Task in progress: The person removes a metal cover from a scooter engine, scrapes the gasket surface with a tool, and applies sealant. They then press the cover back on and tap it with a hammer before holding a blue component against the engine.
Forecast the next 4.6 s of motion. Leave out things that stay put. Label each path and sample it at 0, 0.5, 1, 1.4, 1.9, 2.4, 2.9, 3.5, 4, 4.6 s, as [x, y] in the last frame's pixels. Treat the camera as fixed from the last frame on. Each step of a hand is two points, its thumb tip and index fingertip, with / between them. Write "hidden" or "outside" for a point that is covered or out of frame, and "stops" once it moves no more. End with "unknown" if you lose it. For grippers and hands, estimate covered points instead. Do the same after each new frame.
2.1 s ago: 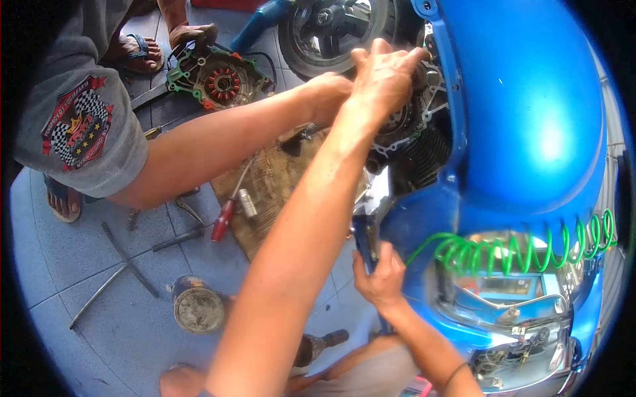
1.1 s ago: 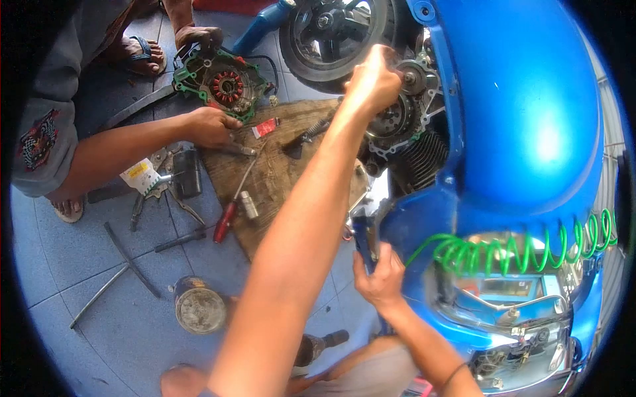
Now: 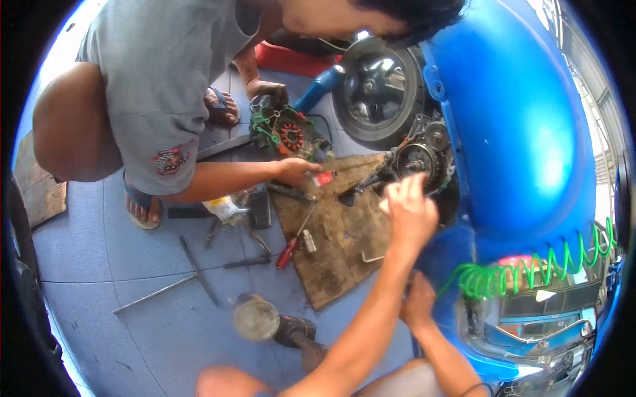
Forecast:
grey metal engine cover: [286, 131] [306, 125] [334, 119] [335, 116] [333, 110] [331, 110] [330, 109] [329, 108] [329, 106] [333, 104]
left hand: [424, 200]/[424, 176] [429, 233]/[419, 216] [426, 147]/[427, 119] [424, 150]/[430, 117] [420, 151]/[422, 117] [420, 148]/[419, 118] [421, 146]/[421, 120] [422, 148]/[424, 115] [423, 148]/[432, 115] [425, 144]/[437, 115]

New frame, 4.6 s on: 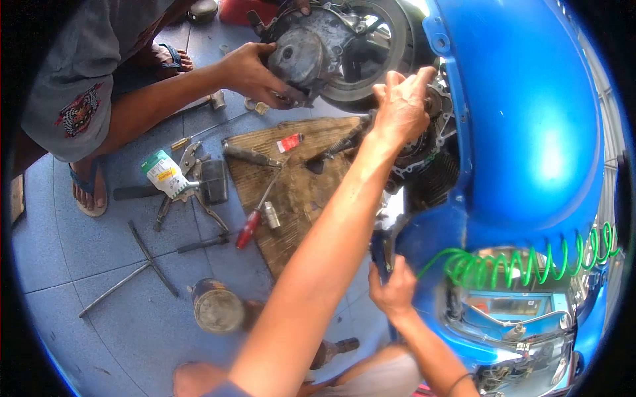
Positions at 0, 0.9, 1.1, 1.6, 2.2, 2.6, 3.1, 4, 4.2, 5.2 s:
grey metal engine cover: [303, 53] [274, 46] [267, 45] [246, 40] [238, 41] [236, 42] [238, 40] [231, 37] [227, 45] [304, 84]
left hand: [415, 107]/[433, 76] [426, 103]/[426, 76] [422, 105]/[429, 75] [412, 105]/[431, 74] [420, 106]/[444, 89] [418, 125]/[441, 98] [409, 230]/[407, 207] [401, 233]/[388, 213] [402, 232]/[389, 211] [401, 236]/[388, 216]

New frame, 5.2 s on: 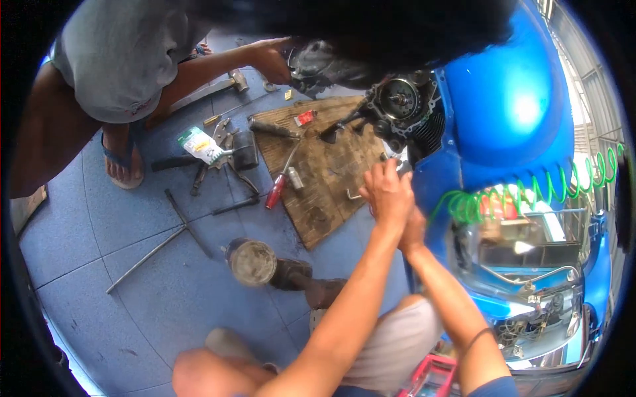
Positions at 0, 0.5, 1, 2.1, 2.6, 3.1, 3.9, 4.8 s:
grey metal engine cover: [320, 65] [348, 88] [406, 110] [413, 117] [417, 120] [419, 125] [416, 124] [414, 121]
left hand: [408, 176]/[395, 161] [407, 183]/[391, 168] [409, 191]/[392, 170] stops

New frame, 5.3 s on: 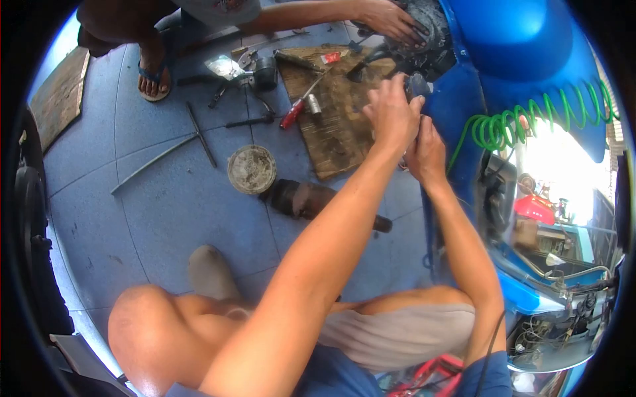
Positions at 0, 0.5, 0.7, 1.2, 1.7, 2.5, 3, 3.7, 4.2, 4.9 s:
grey metal engine cover: [417, 28] [413, 34] [418, 37] [427, 39] [424, 34] [422, 29] [420, 27] [422, 31] [423, 34] [431, 51]
hammer with wooden handle: [207, 44] [207, 44] [207, 44] [207, 44] [228, 32] [262, 17] outside outside [319, 18] [331, 31]

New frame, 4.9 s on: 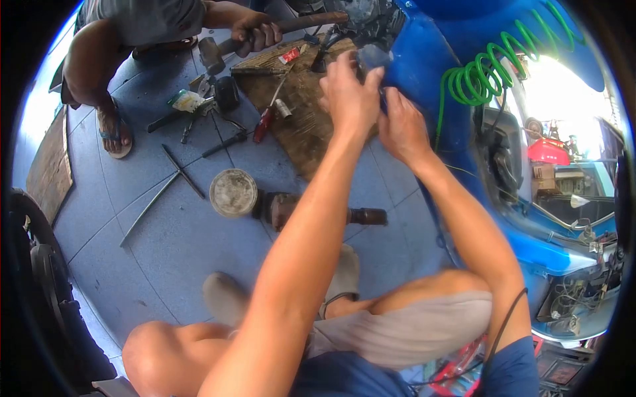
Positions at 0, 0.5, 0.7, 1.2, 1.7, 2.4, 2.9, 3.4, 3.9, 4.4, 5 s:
grey metal engine cover: [370, 15] [369, 15] [368, 14] outside outside outside outside outside outside stops
hammer with wooden handle: [263, 34] [250, 28] [278, 8] outside [159, 45] [162, 59] [166, 50] [149, 74] [134, 99] stops

